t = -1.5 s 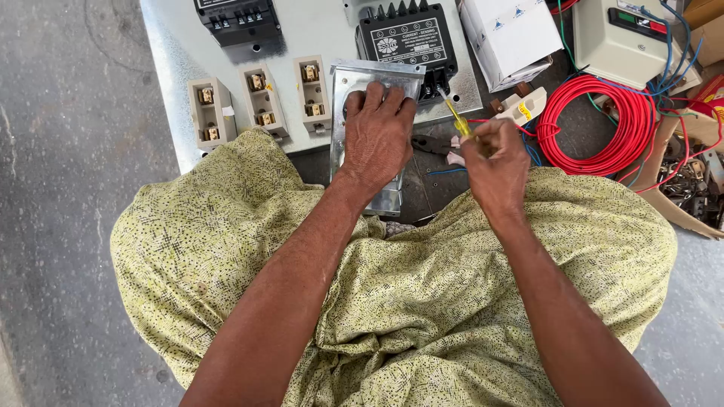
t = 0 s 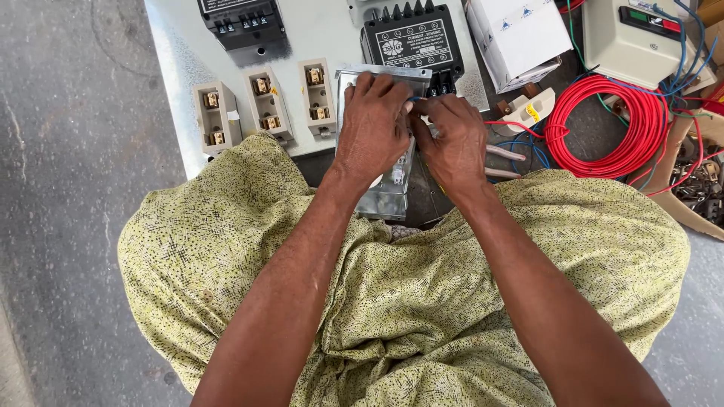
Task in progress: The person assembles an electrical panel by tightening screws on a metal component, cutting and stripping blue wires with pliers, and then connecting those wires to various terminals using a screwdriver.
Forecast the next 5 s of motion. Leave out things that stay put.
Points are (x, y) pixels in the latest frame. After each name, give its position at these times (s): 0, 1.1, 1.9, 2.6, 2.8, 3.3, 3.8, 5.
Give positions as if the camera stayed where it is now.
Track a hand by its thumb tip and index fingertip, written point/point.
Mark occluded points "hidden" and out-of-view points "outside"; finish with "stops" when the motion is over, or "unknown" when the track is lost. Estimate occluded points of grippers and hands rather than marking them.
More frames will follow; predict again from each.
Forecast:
left hand: (402, 111)/(406, 100) (399, 109)/(405, 97) (398, 109)/(405, 98) (394, 109)/(408, 95) (393, 118)/(409, 95) (401, 124)/(410, 98) (405, 118)/(411, 102) (389, 101)/(406, 53)
right hand: (416, 119)/(418, 108) (419, 118)/(413, 107) (419, 121)/(415, 113) (421, 122)/(414, 112) (422, 119)/(417, 110) (429, 110)/(434, 96) (425, 107)/(427, 111) (422, 109)/(420, 101)

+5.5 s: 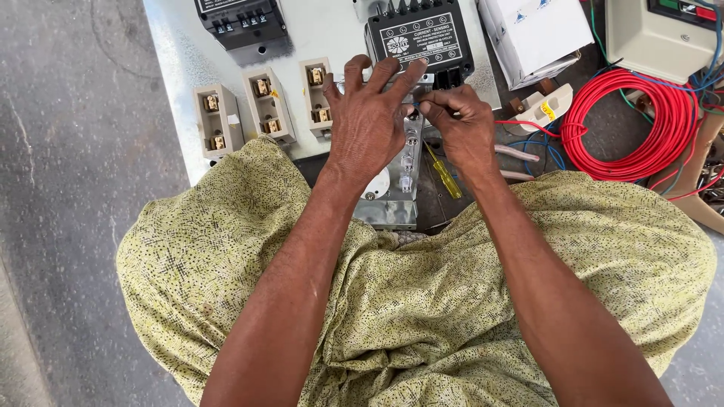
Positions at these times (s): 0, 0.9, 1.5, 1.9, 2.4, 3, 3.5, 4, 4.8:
left hand: (403, 107)/(421, 65) (399, 104)/(417, 67) (402, 114)/(427, 100) (406, 114)/(416, 108) stops

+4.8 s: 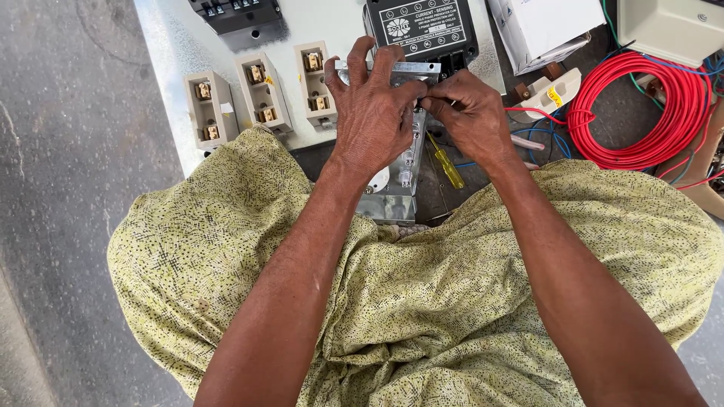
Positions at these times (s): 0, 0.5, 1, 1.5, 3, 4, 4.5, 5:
left hand: (410, 106)/(418, 100) (405, 108)/(415, 102) (404, 110)/(414, 102) (404, 112)/(415, 102) (403, 116)/(412, 109) (396, 105)/(404, 50) (395, 95)/(402, 57) (382, 96)/(405, 42)
right hand: (425, 105)/(424, 96) (427, 106)/(424, 96) (426, 111)/(422, 97) (423, 119)/(423, 98) (420, 122)/(421, 102) (421, 120)/(420, 101) (423, 117)/(423, 102) (416, 119)/(441, 78)

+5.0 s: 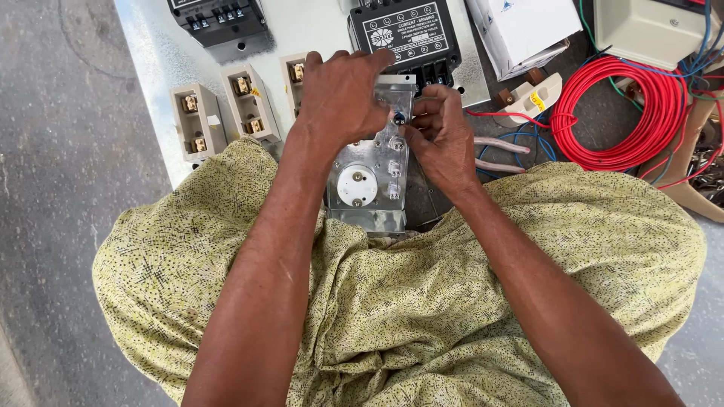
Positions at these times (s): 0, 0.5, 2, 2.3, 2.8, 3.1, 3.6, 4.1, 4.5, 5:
metal bracket with meters: (370, 155) (370, 152) (394, 85) (386, 75) stops
yellow screwdriver: hidden hidden (468, 140) (471, 147) (370, 120) (363, 114) stops
short blue wire: (400, 116) (395, 113) (330, 90) (321, 87) (324, 86) stops
left hand: (369, 109)/(390, 58) (370, 130)/(374, 82) (344, 101)/(323, 86) (339, 95)/(316, 85) stops
right hand: (404, 130)/(426, 91) (398, 127)/(419, 79) (465, 152)/(470, 149) (484, 160)/(467, 152) (365, 130)/(370, 104) (355, 118)/(361, 93) (355, 115)/(360, 93) (356, 116)/(364, 96) (357, 121)/(369, 98) (362, 113)/(367, 102)

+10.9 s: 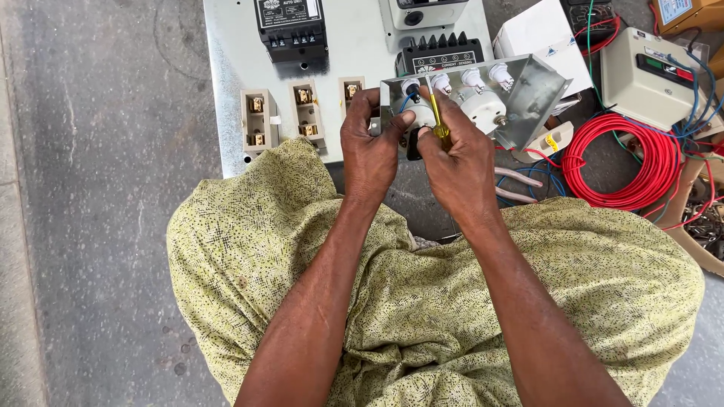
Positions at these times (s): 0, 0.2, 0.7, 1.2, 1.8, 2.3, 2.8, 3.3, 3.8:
metal bracket with meters: (466, 107) (469, 110) (474, 110) (473, 113) (491, 127) (488, 131) (480, 132) (442, 94) (450, 100)
yellow screwdriver: (439, 120) (444, 119) (444, 147) (583, 165) (541, 187) (532, 195) (530, 192) (515, 172) hidden
short blue wire: (404, 104) (405, 106) (408, 110) (405, 127) (411, 134) (409, 137) (406, 138) (382, 124) (394, 132)
left hand: (414, 114)/(398, 101) (413, 117)/(398, 105) (413, 116)/(399, 108) (407, 115)/(386, 94) (412, 135)/(408, 115) (405, 136)/(381, 120) (409, 131)/(394, 113) (381, 112)/(362, 106) (392, 114)/(366, 122)
right hand: (427, 133)/(428, 86) (424, 132)/(429, 92) (430, 133)/(430, 102) (537, 154)/(567, 155) (552, 134)/(554, 131) (549, 140)/(551, 136) (539, 140)/(542, 133) (511, 155)/(500, 145) (442, 201)/(428, 184)

